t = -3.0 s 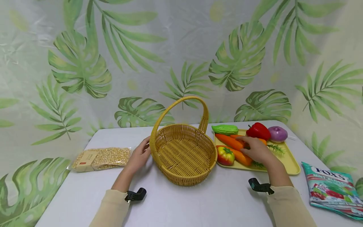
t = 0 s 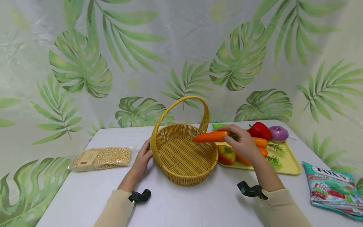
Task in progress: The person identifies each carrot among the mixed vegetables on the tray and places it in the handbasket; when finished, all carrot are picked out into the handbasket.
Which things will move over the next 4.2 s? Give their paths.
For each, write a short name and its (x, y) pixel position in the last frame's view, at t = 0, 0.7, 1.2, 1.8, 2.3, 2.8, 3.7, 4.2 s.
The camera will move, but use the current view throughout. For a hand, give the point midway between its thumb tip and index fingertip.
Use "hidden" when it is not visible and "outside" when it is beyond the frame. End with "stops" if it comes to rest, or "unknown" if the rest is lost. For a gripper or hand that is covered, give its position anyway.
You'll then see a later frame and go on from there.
dark orange carrot: (213, 137) (192, 151) (185, 157) (178, 162) (178, 165) (180, 163) stops
right hand: (222, 133) (199, 149) (193, 156) (188, 162) (188, 163) (191, 157) (212, 144) (220, 144)

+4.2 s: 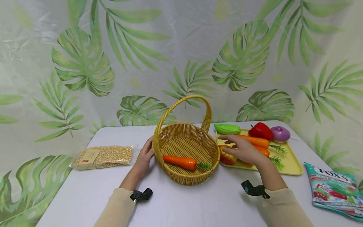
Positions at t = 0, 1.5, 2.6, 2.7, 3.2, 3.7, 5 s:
light orange carrot: (228, 148) hidden hidden hidden (232, 147) (237, 150) (231, 143)
right hand: (222, 143) (223, 152) (225, 147) (226, 146) (233, 146) (234, 149) (230, 142)

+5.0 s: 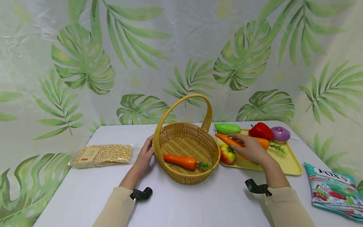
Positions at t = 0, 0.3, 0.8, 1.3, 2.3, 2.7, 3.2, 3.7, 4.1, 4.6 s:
light orange carrot: (231, 143) (229, 141) (227, 141) (227, 142) (227, 143) (227, 141) (226, 141) (227, 135) (230, 133) (232, 132)
right hand: (230, 142) (229, 142) (227, 145) (228, 146) (227, 145) (227, 144) (225, 144) (227, 137) (231, 133) (235, 132)

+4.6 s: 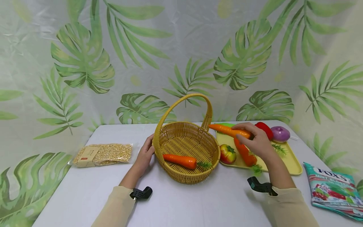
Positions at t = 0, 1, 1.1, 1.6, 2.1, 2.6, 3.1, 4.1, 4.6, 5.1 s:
light orange carrot: (232, 132) (204, 152) (202, 152) (193, 154) (188, 152) stops
right hand: (235, 132) (210, 152) (208, 152) (205, 152) (215, 144) (222, 146) stops

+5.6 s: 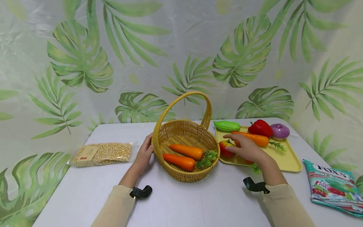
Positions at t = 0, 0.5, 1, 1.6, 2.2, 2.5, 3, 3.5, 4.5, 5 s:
dark orange carrot: (248, 160) (248, 160) (248, 151) (235, 132) (217, 141) (213, 140) (204, 144) (196, 145) stops
red and yellow-green tomato: (227, 149) (239, 151) stops
right hand: (226, 143) (240, 143) (242, 146) (235, 135) (220, 144) (220, 143) (213, 142) (211, 145) (242, 129) (249, 132)

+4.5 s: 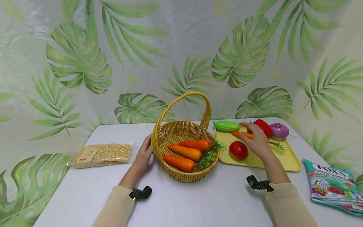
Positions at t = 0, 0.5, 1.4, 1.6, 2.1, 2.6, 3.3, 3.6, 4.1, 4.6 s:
orange carrot: (247, 136) (248, 137) (248, 137) (247, 138) (242, 142) (241, 138) (233, 132) (230, 134) (227, 134) (225, 135)
right hand: (241, 129) (249, 131) (250, 136) (250, 138) (246, 144) (247, 140) (238, 133) (235, 135) (232, 136) (230, 136)

